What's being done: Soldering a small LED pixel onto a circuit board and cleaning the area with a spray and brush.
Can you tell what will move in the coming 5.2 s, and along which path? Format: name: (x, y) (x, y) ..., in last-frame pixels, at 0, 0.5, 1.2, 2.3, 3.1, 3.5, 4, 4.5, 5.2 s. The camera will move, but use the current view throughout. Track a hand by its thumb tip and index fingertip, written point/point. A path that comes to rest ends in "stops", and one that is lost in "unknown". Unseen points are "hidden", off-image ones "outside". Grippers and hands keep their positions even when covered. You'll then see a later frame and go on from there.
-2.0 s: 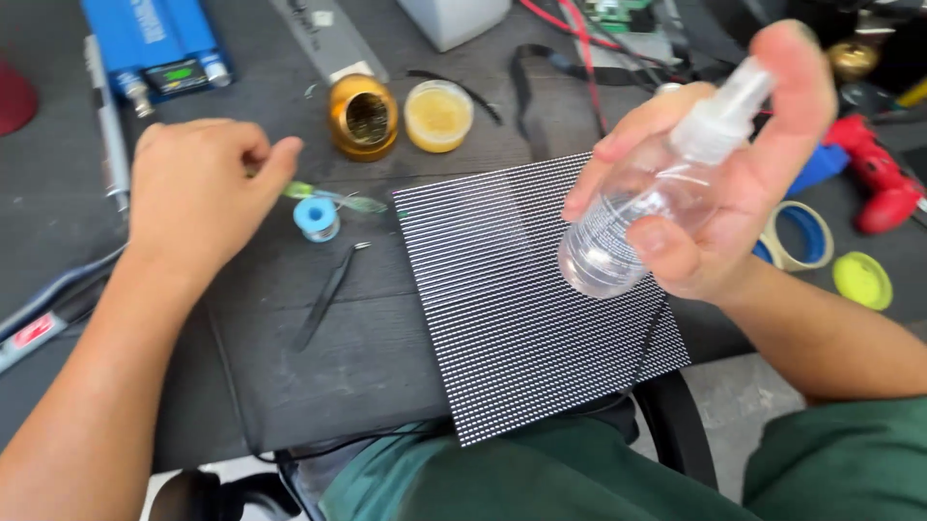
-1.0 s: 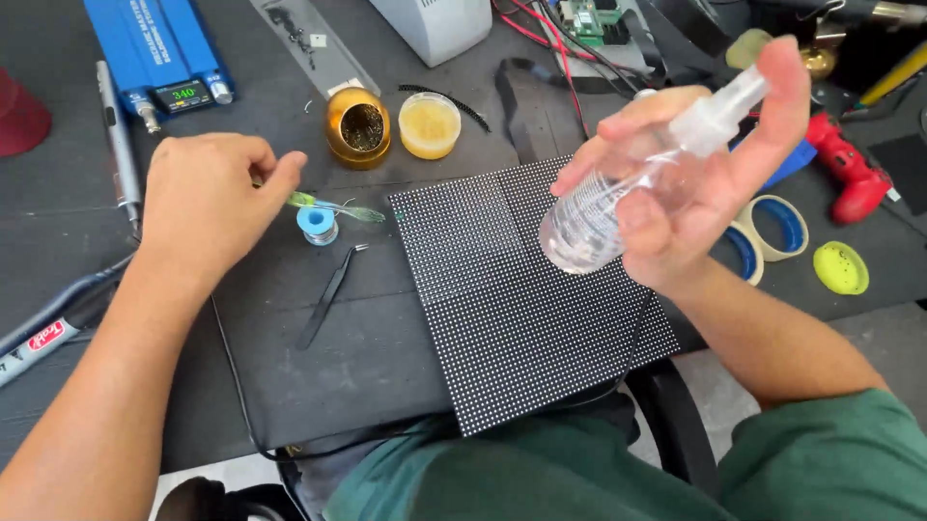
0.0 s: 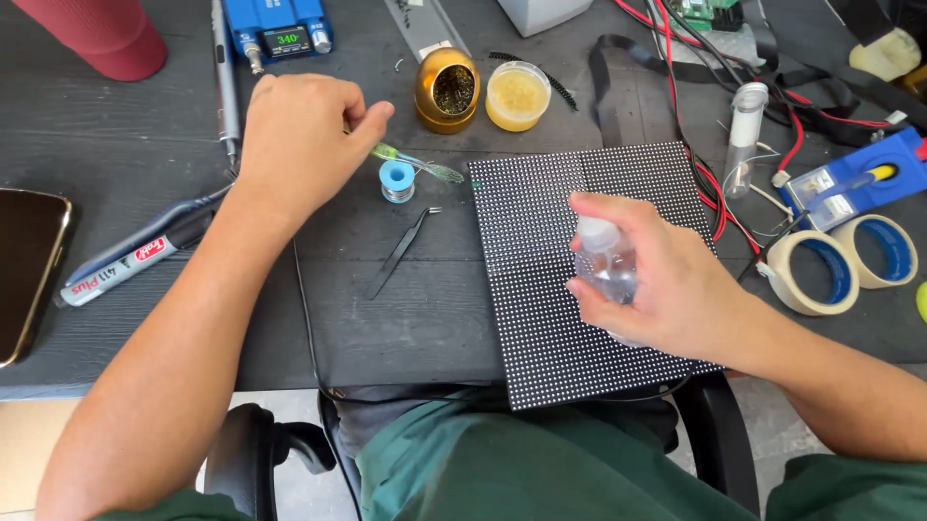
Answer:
clear plastic spray bottle: (608, 269) (589, 259) (573, 246) (563, 245) (624, 73) (585, 85) stops
green toothbrush: (385, 151) (383, 151) (384, 153) (389, 154) (395, 151) (399, 154) (405, 160) stops
left hand: (385, 109)/(345, 143) (382, 109)/(342, 143) (382, 111)/(345, 145) (386, 115)/(353, 146) (437, 135)/(364, 155) (445, 150)/(370, 161) (462, 164)/(380, 173) stops
right hand: (579, 289)/(582, 197) (560, 280)/(555, 190) (543, 267)/(533, 176) (533, 267)/(521, 184) (596, 85)/(619, 34) (564, 88)/(591, 43) (552, 383)/(531, 255) stops

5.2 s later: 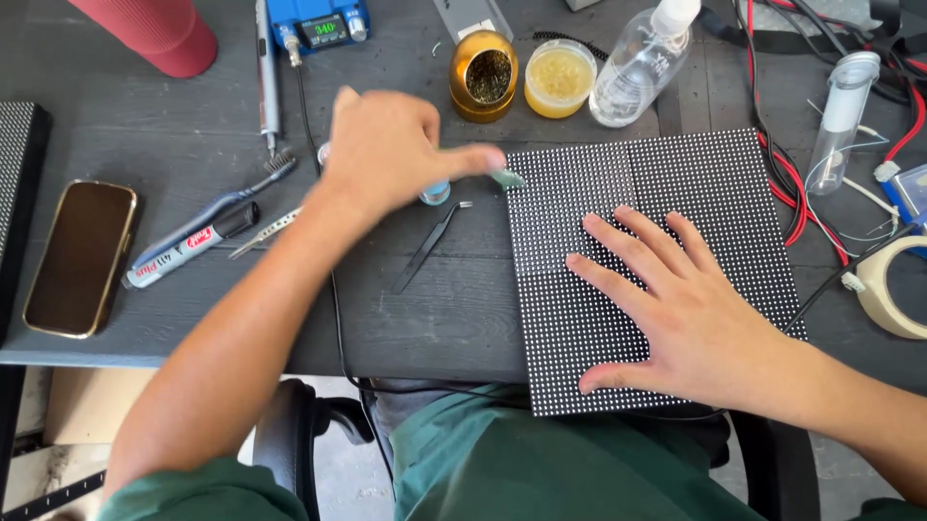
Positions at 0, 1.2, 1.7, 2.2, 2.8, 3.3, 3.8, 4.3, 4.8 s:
green toothbrush: (443, 156) (430, 147) (429, 147) (421, 132) (426, 142) (436, 152) stops
left hand: (503, 157)/(417, 163) (490, 150)/(408, 158) (489, 150)/(404, 158) (489, 140)/(404, 152) (488, 148)/(405, 155) (498, 149)/(416, 159) (494, 156)/(413, 161) stops

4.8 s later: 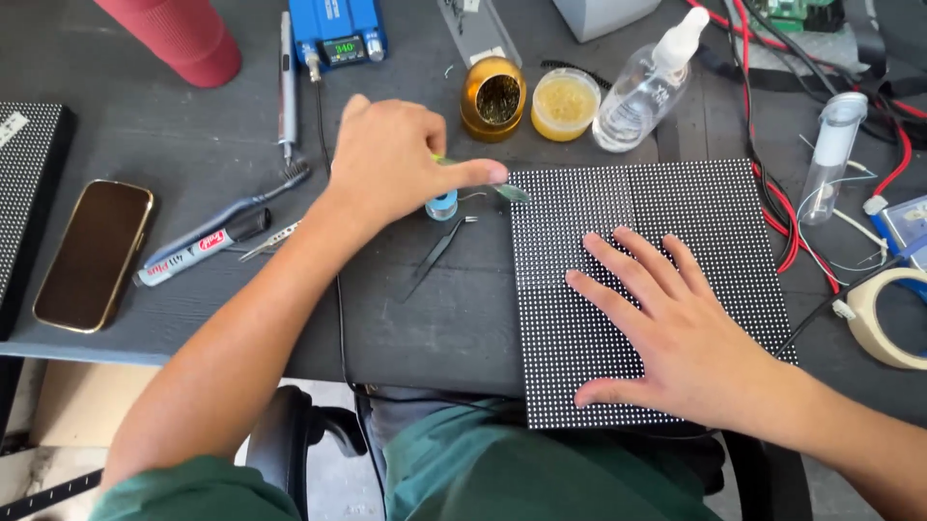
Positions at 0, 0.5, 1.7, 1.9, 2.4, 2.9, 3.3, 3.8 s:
green toothbrush: (445, 164) (430, 152) (445, 167) (439, 151) (373, 117) (393, 135) (405, 158) (407, 159)
left hand: (504, 175)/(423, 173) (489, 162)/(409, 162) (500, 173)/(421, 175) (493, 161)/(413, 163) (418, 104)/(352, 128) (393, 146)/(369, 147) (401, 173)/(378, 172) (405, 169)/(382, 176)
right hand: (577, 406)/(569, 278) (576, 406)/(567, 277) (575, 405)/(566, 277) (575, 405)/(566, 276) (628, 344)/(592, 236) (601, 295)/(589, 213) (594, 274)/(587, 212) (595, 272)/(587, 213)

